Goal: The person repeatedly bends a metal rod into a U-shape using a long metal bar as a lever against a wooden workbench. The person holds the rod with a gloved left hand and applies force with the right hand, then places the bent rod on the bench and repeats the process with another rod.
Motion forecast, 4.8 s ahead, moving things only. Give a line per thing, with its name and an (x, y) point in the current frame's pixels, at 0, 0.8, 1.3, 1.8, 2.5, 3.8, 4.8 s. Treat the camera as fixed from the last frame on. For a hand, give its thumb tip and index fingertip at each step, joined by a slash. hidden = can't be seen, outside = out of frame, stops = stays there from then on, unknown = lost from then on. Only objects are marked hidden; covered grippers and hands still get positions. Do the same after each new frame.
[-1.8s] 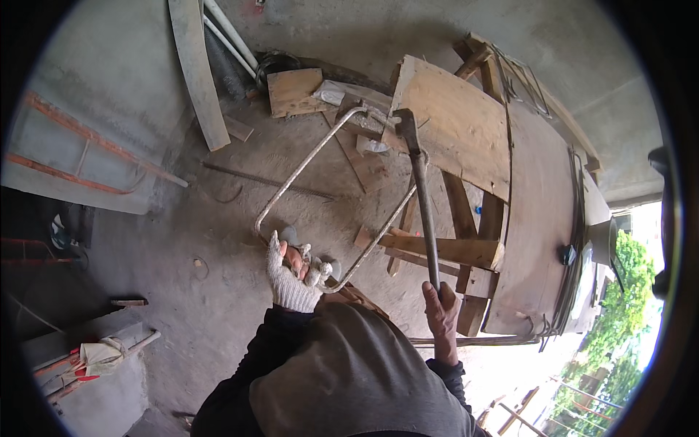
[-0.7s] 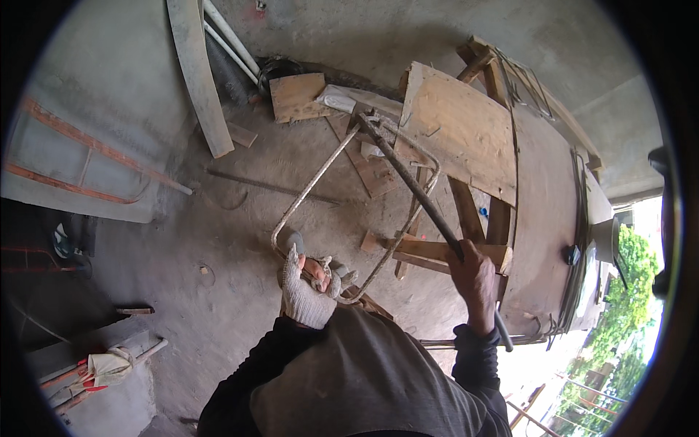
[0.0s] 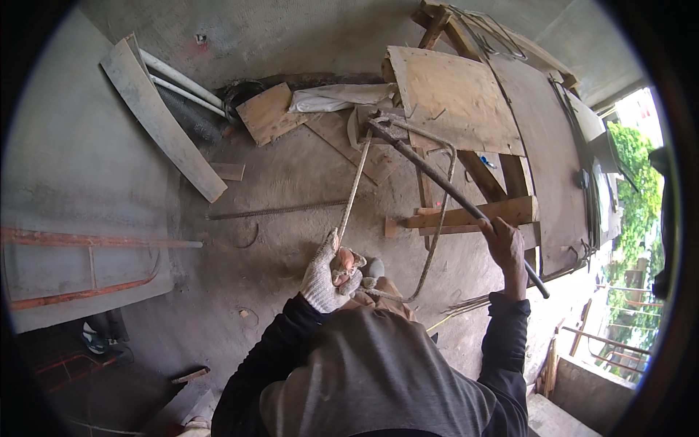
bent ribbed steel rod: (354, 189) (353, 183) (351, 181) (323, 167) (306, 161) (315, 167) (311, 166)
long dark metal bending bar: (459, 198) (461, 201) (471, 204) (457, 236) (418, 249) (446, 230) (422, 235)
left hand: (330, 234)/(344, 267) (328, 226)/(336, 255) (331, 217)/(338, 247) (300, 183)/(298, 209) (267, 172)/(275, 190) (264, 198)/(266, 223) (260, 196)/(264, 219)
right hand: (482, 224)/(496, 235) (529, 259)/(525, 273) (528, 281)/(528, 284) (477, 335)/(478, 338) (410, 351)/(411, 377) (453, 292)/(463, 307) (434, 299)/(446, 310)

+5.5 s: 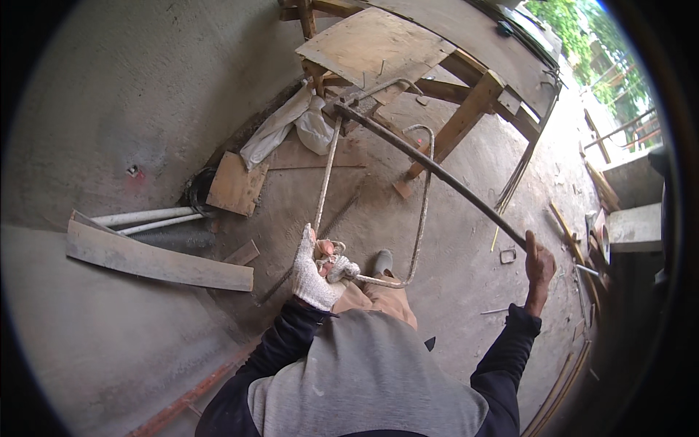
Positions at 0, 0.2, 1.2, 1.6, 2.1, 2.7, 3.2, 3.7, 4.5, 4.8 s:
bent ribbed steel rod: (327, 178) (325, 177) (281, 162) (293, 165) (290, 161) (292, 154) (285, 150) (289, 146) (283, 147) (312, 163)
long dark metal bending bar: (439, 172) (448, 169) (425, 217) (428, 217) (432, 204) (413, 222) (421, 223) (395, 223) (396, 202) (399, 178)
left hand: (305, 229)/(327, 249) (307, 223)/(323, 250) (257, 183)/(257, 206) (256, 195)/(263, 214) (251, 192)/(259, 211) (252, 182)/(253, 203) (257, 169)/(252, 191) (249, 168)/(249, 189) (237, 177)/(247, 193) (269, 192)/(273, 208)
right hand: (528, 236)/(529, 252) (534, 245)/(538, 245) (454, 350)/(451, 361) (480, 334)/(465, 357) (510, 297)/(502, 323) (468, 331)/(458, 351) (445, 355)/(438, 366) (404, 333)/(408, 355) (404, 236)/(414, 247) (383, 240)/(387, 249)

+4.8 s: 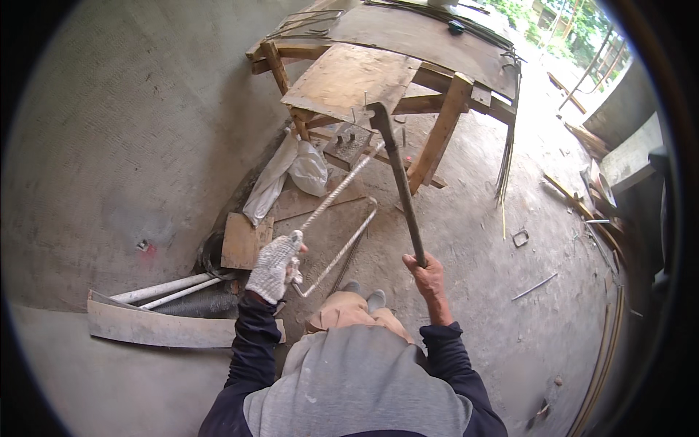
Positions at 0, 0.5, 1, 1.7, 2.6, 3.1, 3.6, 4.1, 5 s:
bent ribbed steel rod: (328, 202) (353, 234) (425, 196) (436, 151) (420, 211) (422, 211) (423, 210) (419, 214) (421, 220)
long dark metal bending bar: (405, 197) (422, 225) (484, 231) (519, 144) (468, 128) (460, 129) (459, 135) (425, 124) (411, 124)
left hand: (295, 238)/(301, 252) (352, 249)/(352, 253) (373, 219)/(390, 235) (445, 203)/(448, 224) (487, 241)/(489, 251) (485, 243)/(489, 255) (483, 248)/(492, 258) (480, 260)/(484, 247) (478, 250)/(486, 254)
right hand: (407, 256)/(412, 264) (406, 271)/(407, 279) (446, 266)/(459, 255) (494, 197)/(497, 189) (484, 173)/(484, 172) (485, 175)/(487, 175) (495, 168)/(507, 169) (450, 129)/(454, 120) (476, 106)/(486, 104)

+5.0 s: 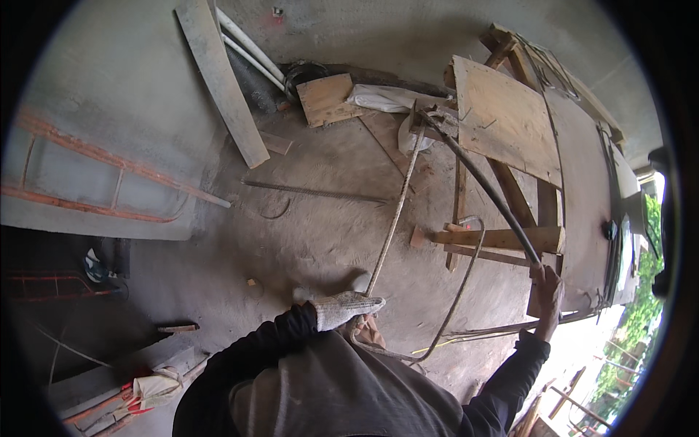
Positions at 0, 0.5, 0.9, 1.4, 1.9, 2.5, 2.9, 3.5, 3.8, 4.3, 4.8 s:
bent ribbed steel rod: (392, 227) (389, 226) (379, 221) (327, 175) (316, 155) (305, 151) (305, 143) (296, 100) (297, 80) (311, 101) (305, 111)
long dark metal bending bar: (495, 198) (496, 202) (505, 219) (469, 257) (424, 265) (446, 251) (437, 258) (384, 255) (350, 233) (378, 249) (398, 253)
left hand: (376, 302)/(376, 315) (356, 292)/(356, 319) (342, 281)/(334, 308) (280, 206)/(265, 228) (264, 171)/(254, 190) (245, 171)/(236, 190) (249, 161)/(234, 176) (259, 104)/(240, 111) (272, 70)/(255, 82) (253, 91)/(250, 102) (238, 106)/(235, 118)
right hand: (538, 266)/(543, 280) (542, 284)/(545, 276) (539, 297)/(538, 307) (460, 354)/(449, 373) (385, 351)/(377, 372) (428, 347)/(415, 365) (408, 345)/(397, 360) (325, 315)/(318, 335) (276, 278)/(267, 304) (306, 307)/(293, 333) (342, 327)/(330, 353)

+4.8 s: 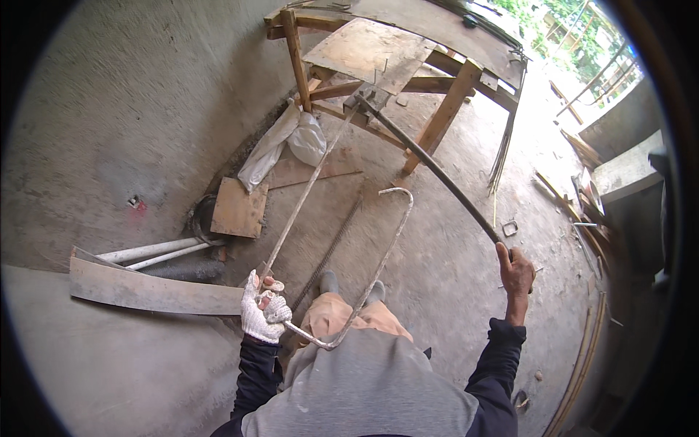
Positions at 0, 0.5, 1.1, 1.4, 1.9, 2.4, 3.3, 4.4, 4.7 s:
bent ribbed steel rod: (297, 208) (287, 203) (278, 205) (266, 187) (279, 198) (284, 200) (279, 169) (322, 159) (334, 136)
long dark metal bending bar: (451, 186) (458, 183) (438, 201) (424, 217) (442, 194) (450, 183) (432, 210) (435, 145) (446, 154)
left hand: (249, 275)/(265, 281) (236, 267)/(251, 275) (230, 254)/(243, 265) (216, 231)/(223, 244) (231, 249)/(245, 258) (241, 243)/(254, 251) (222, 212)/(229, 224) (267, 219)/(287, 224) (288, 188)/(308, 191)
right hand: (497, 247)/(509, 265) (504, 242)/(516, 263) (468, 271)/(477, 296) (443, 288)/(452, 314) (484, 263)/(493, 284) (499, 245)/(510, 265) (457, 279)/(465, 303) (462, 213)/(467, 221) (466, 219)/(470, 227)

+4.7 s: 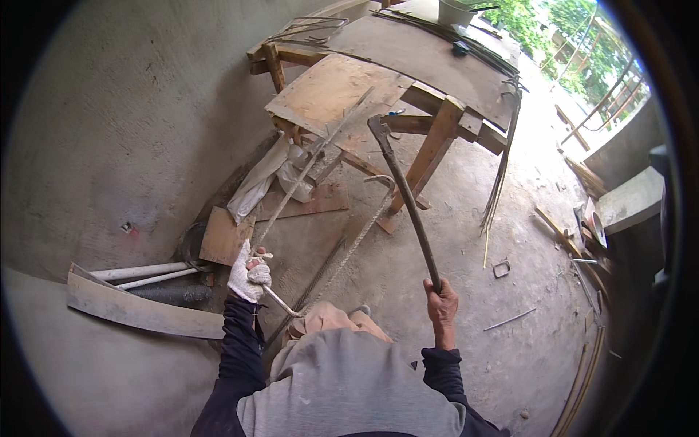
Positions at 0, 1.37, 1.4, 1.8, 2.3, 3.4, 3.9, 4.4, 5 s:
bent ribbed steel rod: (291, 192) (329, 146) (329, 145) (329, 143) (341, 146) (342, 139) (345, 136) (342, 140) (343, 144)
long dark metal bending bar: (413, 209) (410, 125) (410, 121) (390, 121) (441, 143) (442, 146) (444, 129) (407, 116) (384, 134)
left hand: (245, 243)/(261, 248) (263, 198)/(291, 205) (262, 197)/(290, 204) (260, 199)/(283, 202) (276, 186)/(291, 186) (336, 184)/(355, 202) (330, 182)/(348, 201) (330, 183)/(348, 201) (374, 192)/(342, 178)
right hand: (428, 281)/(433, 288) (403, 187)/(402, 185) (403, 186)/(402, 184) (406, 187)/(405, 184) (432, 172)/(427, 174) (443, 190)/(440, 192) (439, 180)/(442, 184) (437, 174)/(448, 174) (432, 176)/(439, 169)

